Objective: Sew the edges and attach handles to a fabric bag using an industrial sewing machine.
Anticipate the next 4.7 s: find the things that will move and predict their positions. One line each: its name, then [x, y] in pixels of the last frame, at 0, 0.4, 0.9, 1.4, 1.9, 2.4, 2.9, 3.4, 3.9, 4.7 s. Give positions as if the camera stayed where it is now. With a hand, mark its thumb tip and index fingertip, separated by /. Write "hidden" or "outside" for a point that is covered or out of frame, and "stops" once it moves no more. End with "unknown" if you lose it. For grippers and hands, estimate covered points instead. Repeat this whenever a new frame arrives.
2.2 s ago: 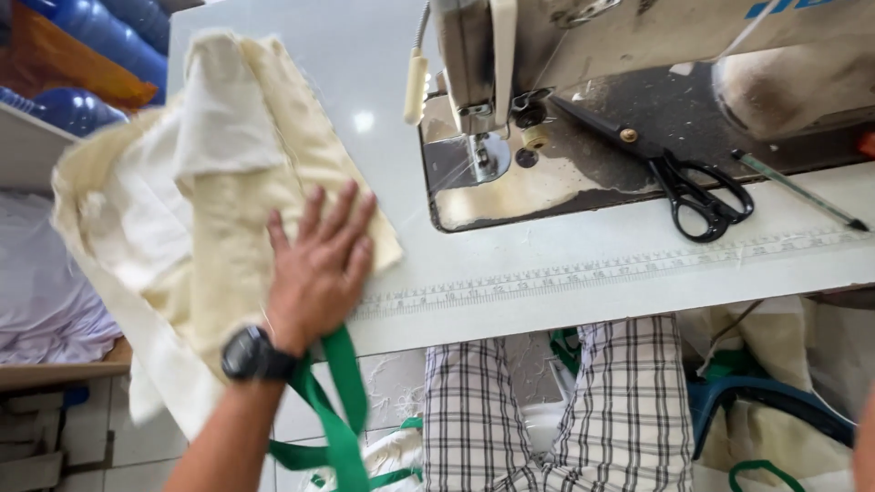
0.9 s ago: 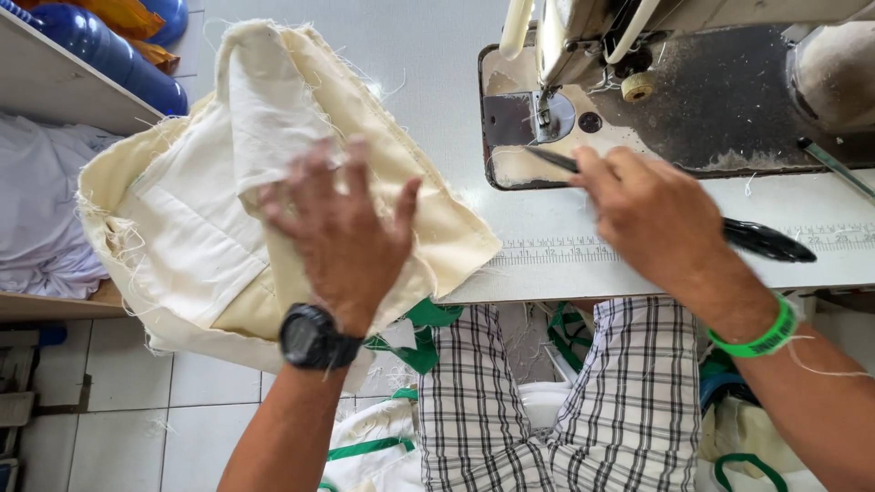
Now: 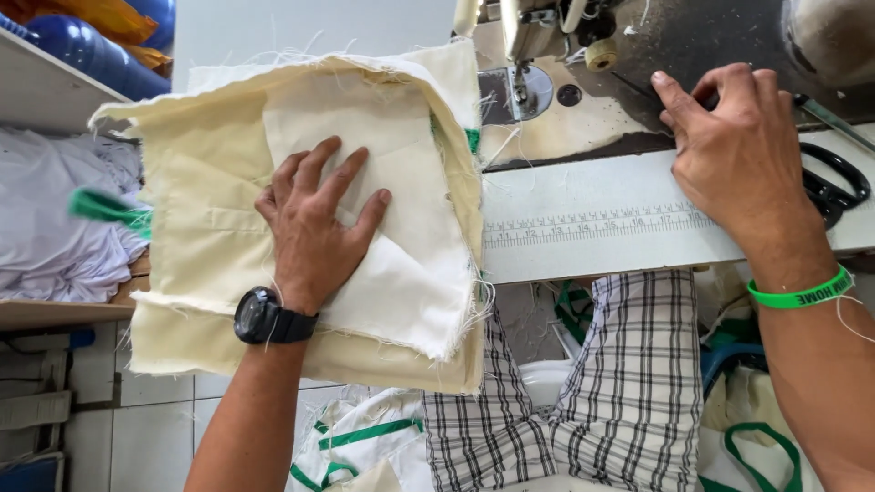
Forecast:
cream and white fabric bag with green handles: [308, 219] [314, 219] [309, 216] [294, 213] [297, 225] [295, 234] [294, 238] [286, 230] [288, 221] [306, 215]
black tailor's scissors: [759, 139] [739, 148] stops
left hand: [384, 200]/[366, 158] [389, 221]/[390, 196] [495, 346]/[448, 310] [489, 337]/[442, 314] [428, 334]/[393, 334] [385, 358]/[409, 328] [395, 333]/[421, 305] [413, 319]/[430, 296] [430, 308]/[466, 263] [450, 301]/[460, 274]
right hand: [673, 118]/[657, 77] [615, 186]/[630, 141] [500, 280]/[501, 249] [465, 234]/[461, 218] [451, 245]/[460, 215] [449, 242]/[459, 211] [450, 216]/[451, 188] [486, 245]/[489, 223] [482, 320]/[492, 337] [506, 307]/[505, 327]

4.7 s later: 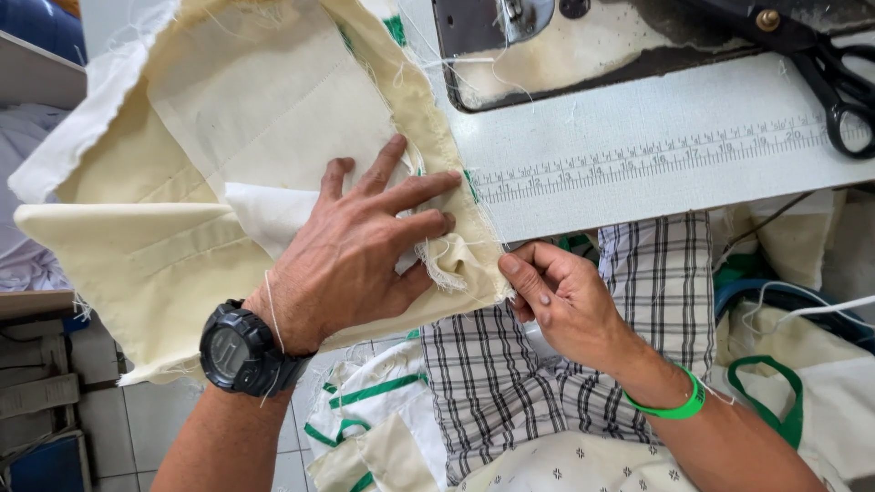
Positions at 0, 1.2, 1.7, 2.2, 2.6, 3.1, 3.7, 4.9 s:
cream and white fabric bag with green handles: [260, 178] [281, 184] [326, 163] [293, 170] [303, 194] [314, 174] [313, 161] [114, 343]
left hand: [439, 265]/[449, 233] [427, 268]/[447, 233] [448, 263]/[454, 227] [463, 243]/[470, 198] [491, 233]/[485, 187] [452, 247]/[505, 200] [437, 167]/[424, 140] unknown
right hand: [503, 264]/[503, 285] [595, 143]/[603, 127] [628, 136]/[637, 128] [608, 155]/[616, 149] [613, 130]/[622, 130] [605, 151]/[615, 138] [603, 140]/[611, 127] [358, 336]/[355, 326]

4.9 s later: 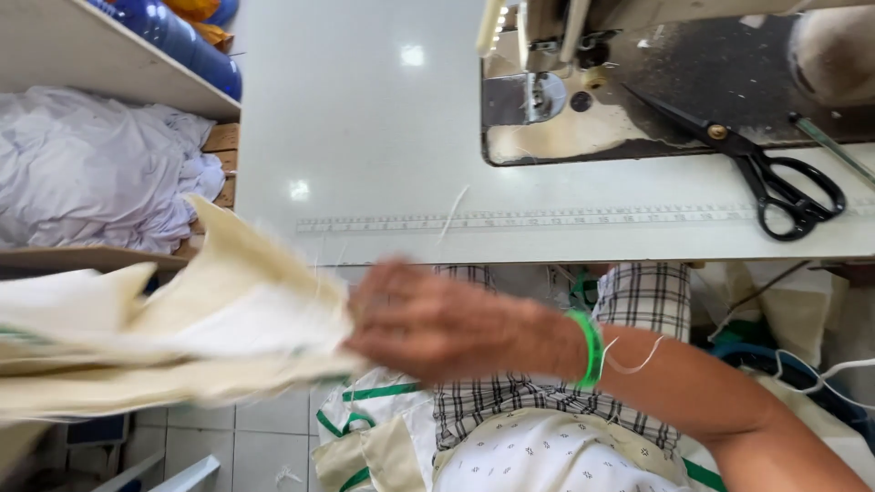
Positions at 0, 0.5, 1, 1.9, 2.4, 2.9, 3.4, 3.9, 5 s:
cream and white fabric bag with green handles: [185, 328] [365, 184] [373, 173] [388, 183] [381, 184] [395, 152] [394, 148] stops
right hand: [357, 356]/[356, 347] [488, 248]/[502, 220] [494, 230]/[514, 210] [521, 209]/[522, 193] [524, 212]/[519, 198] [536, 192]/[540, 176] [542, 185]/[544, 169] [844, 132]/outside outside

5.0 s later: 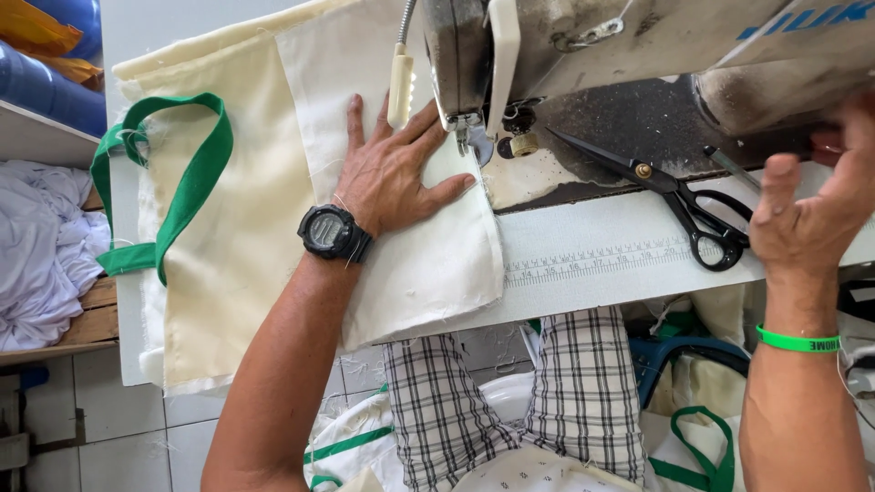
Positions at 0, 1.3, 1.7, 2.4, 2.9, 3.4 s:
cream and white fabric bag with green handles: [304, 191] [315, 198] [316, 188] [320, 179] [334, 180] [323, 189]
left hand: [470, 175]/[456, 115] [434, 223]/[427, 226] [406, 232]/[389, 207] [353, 247]/[341, 228] [399, 314]/[390, 255] [392, 268]/[382, 268]
right hand: [782, 161]/[840, 110] [487, 299]/[485, 286] [431, 290]/[435, 296] [425, 286]/[422, 285] [423, 280]/[424, 296] [498, 255]/[463, 225]

